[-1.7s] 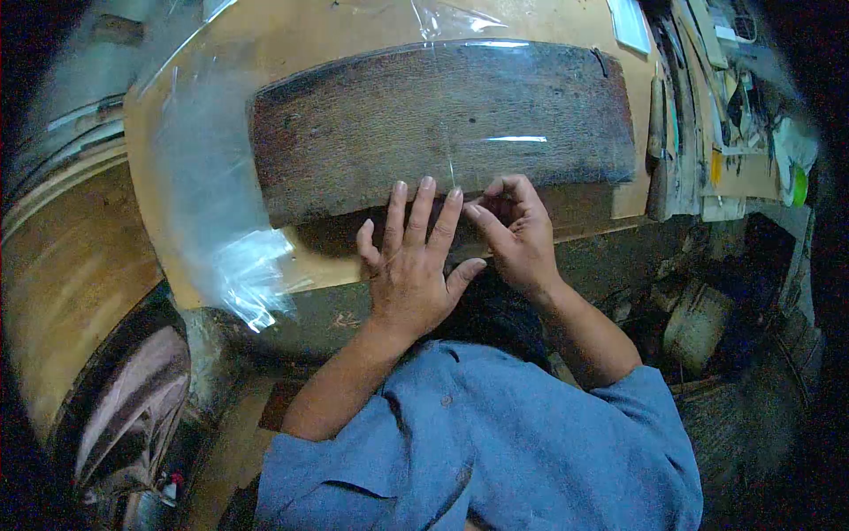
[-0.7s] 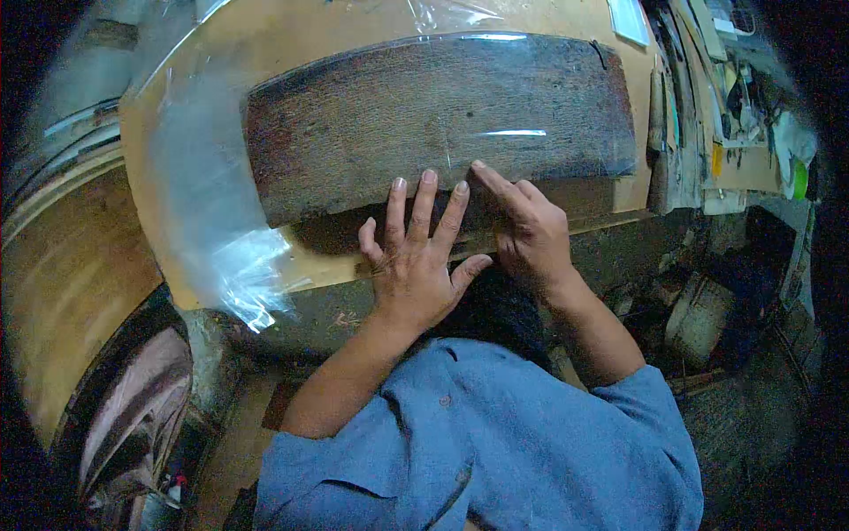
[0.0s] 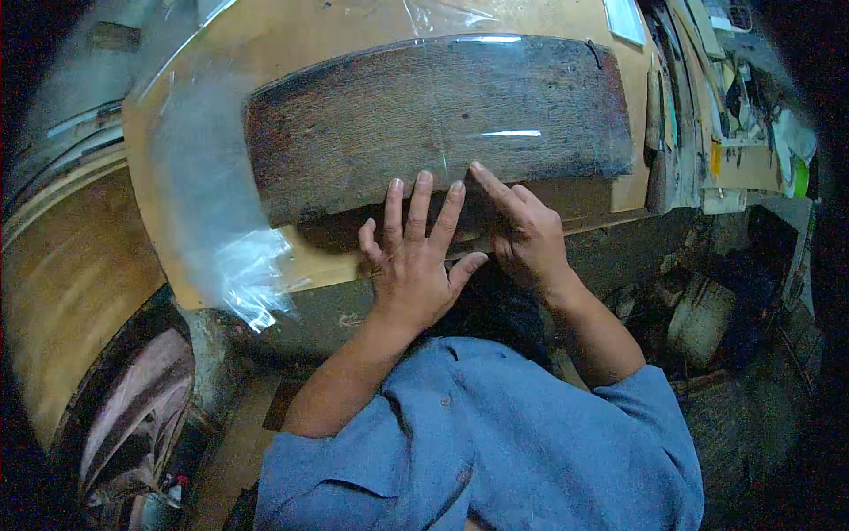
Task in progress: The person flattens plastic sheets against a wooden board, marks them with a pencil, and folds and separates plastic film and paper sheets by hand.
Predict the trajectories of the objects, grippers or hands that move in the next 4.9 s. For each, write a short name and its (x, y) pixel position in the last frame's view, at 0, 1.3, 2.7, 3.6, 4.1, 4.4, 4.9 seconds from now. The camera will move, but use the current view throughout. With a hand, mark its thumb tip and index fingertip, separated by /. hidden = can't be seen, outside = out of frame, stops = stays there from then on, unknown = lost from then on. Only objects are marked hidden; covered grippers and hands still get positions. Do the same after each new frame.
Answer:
clear plastic sheet: (443, 115) (441, 118) (439, 118) (442, 121) (433, 169) (417, 176) (439, 195)
left hand: (477, 256)/(459, 189) (475, 254)/(459, 189) (484, 253)/(449, 178) (411, 250)/(408, 223) (400, 239)/(437, 236) (395, 275)/(417, 273) (416, 320)/(431, 324)
right hand: (475, 234)/(481, 162) (601, 73)/(603, 69) (594, 73)/(594, 60) (462, 215)/(459, 216) (467, 285)/(453, 278) (493, 266)/(481, 263) (495, 311)/(488, 313)

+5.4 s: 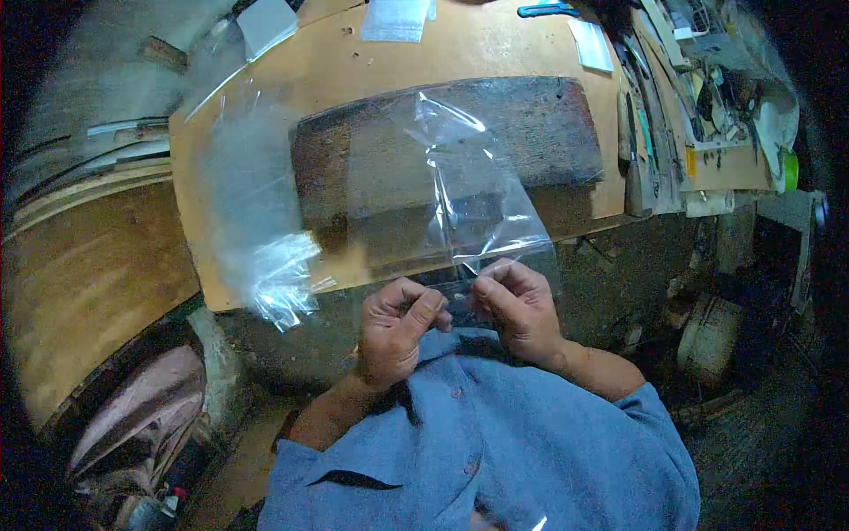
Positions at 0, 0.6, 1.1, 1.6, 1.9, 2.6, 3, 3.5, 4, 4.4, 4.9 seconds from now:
left hand: (434, 296)/(441, 304) (390, 286)/(437, 282) (381, 291)/(430, 276) (383, 289)/(426, 263) (383, 285)/(423, 255) (388, 287)/(427, 261) (386, 283)/(430, 265) (374, 267)/(416, 242) (436, 299)/(445, 285) (432, 295)/(442, 299) (436, 301)/(440, 307)
right hand: (479, 283)/(477, 285) (483, 289)/(476, 296) (499, 283)/(490, 292) (518, 355)/(512, 354) (508, 324)/(507, 298) (487, 296)/(486, 300) (486, 294)/(491, 303) (480, 340)/(477, 315) (479, 296)/(474, 298) (486, 300)/(479, 304) (493, 293)/(481, 302)

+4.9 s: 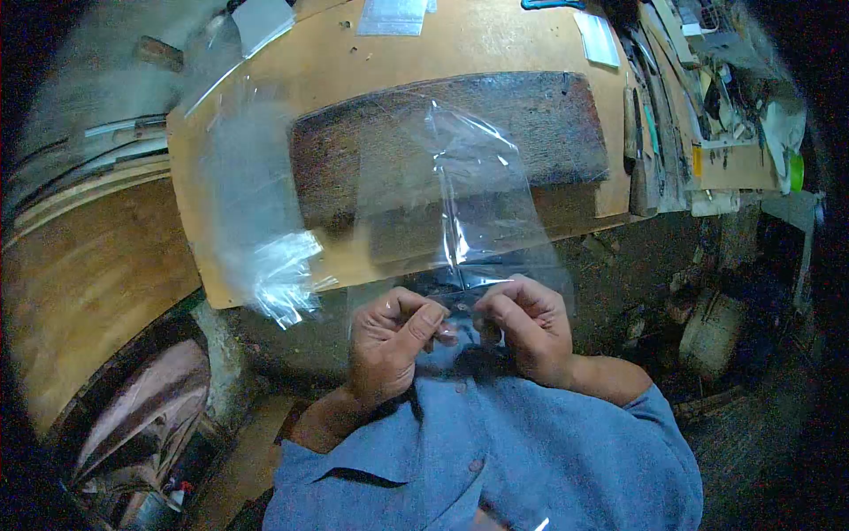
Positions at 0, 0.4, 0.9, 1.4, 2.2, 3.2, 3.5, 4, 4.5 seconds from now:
clear plastic sheet: (448, 204) (445, 201) (444, 202) (429, 198) (426, 207) (416, 223) (454, 331) (473, 395) (459, 350)
left hand: (435, 308)/(440, 313) (424, 304)/(433, 311) (425, 305)/(442, 312) (424, 292)/(454, 295) (418, 307)/(461, 313) (400, 320)/(417, 330) (466, 342)/(455, 338) (466, 295)/(458, 298) (306, 341)/(314, 332)
right hand: (493, 301)/(481, 309) (503, 292)/(486, 301) (487, 304)/(481, 312) (518, 383)/(524, 362) (486, 317)/(485, 319) (544, 291)/(553, 258) (443, 390)/(378, 238) (364, 425)/(339, 408) (496, 297)/(494, 290)

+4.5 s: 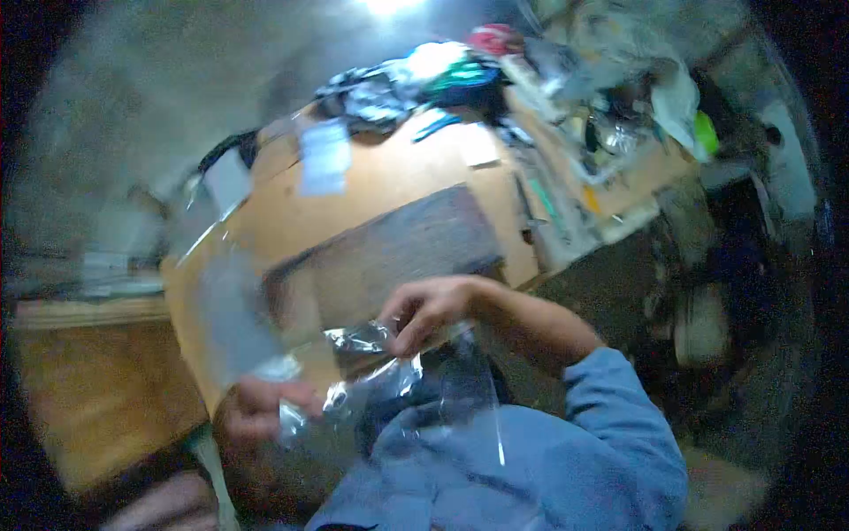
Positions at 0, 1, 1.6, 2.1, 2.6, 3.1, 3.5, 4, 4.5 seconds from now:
clear plastic sheet: (391, 398) (343, 274) (337, 258) (341, 270) (355, 265) (354, 273) stops
left hand: (291, 407)/(297, 404) (347, 296)/(319, 267) (334, 314)/(330, 307) (322, 323)/(319, 305) unknown
right hand: (399, 354)/(402, 353) (373, 222)/(380, 224) (373, 208)/(373, 212) (382, 245)/(387, 231) (390, 245)/(394, 209) (393, 289)/(387, 254) (394, 292)/(388, 257) (398, 299)/(394, 261) (394, 275)/(392, 240)

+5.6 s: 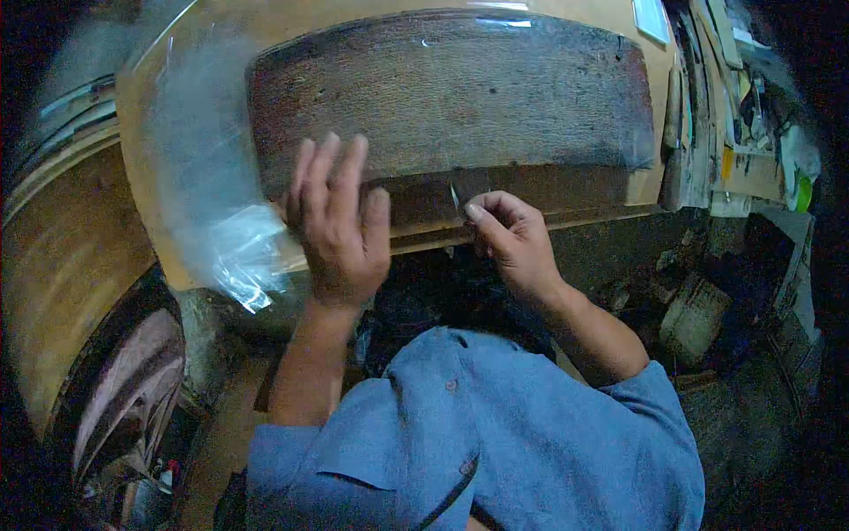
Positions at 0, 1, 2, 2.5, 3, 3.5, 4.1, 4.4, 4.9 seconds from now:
small dark pencil-like stick with glowing tip: (620, 48) (620, 48) (625, 44) (637, 37) (635, 56) (483, 151) (456, 155) (492, 116) (614, 37)
right hand: (471, 212)/(467, 215) (472, 214)/(465, 215) (627, 48)/(637, 52) (645, 38)/(646, 35) (648, 64)/(645, 59) (512, 173)/(508, 144) (483, 169)/(478, 151) (520, 130)/(519, 113) (626, 44)/(629, 42)

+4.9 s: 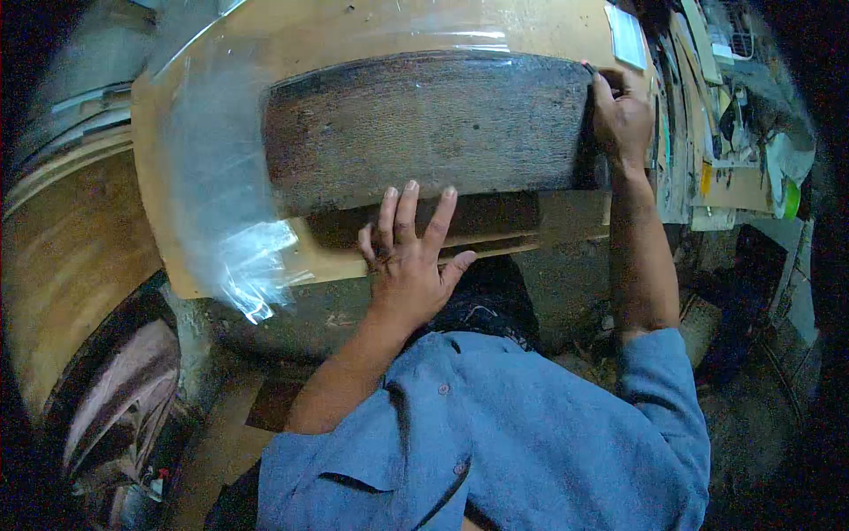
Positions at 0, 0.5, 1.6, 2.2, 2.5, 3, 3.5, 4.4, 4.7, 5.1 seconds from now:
clear plastic sheet: (427, 117) (423, 124) (410, 156) (406, 176) (403, 184) (400, 187) (372, 180) (211, 172) stops
left hand: (466, 257)/(447, 195) (419, 258)/(386, 219) (351, 248)/(398, 245) (366, 283)/(394, 293) (363, 298)/(393, 313) (374, 310)/(391, 323) (316, 281)/(335, 301) (195, 269)/(203, 265) (210, 281)/(208, 281) (209, 324)/(186, 326)
right hand: (599, 75)/(603, 72) (461, 227)/(470, 228) (490, 240)/(472, 244) (493, 290)/(481, 294) (496, 297)/(487, 302) (498, 307)/(484, 309) (478, 306)/(471, 310) (458, 291)/(456, 284) (463, 221)/(462, 208) outside

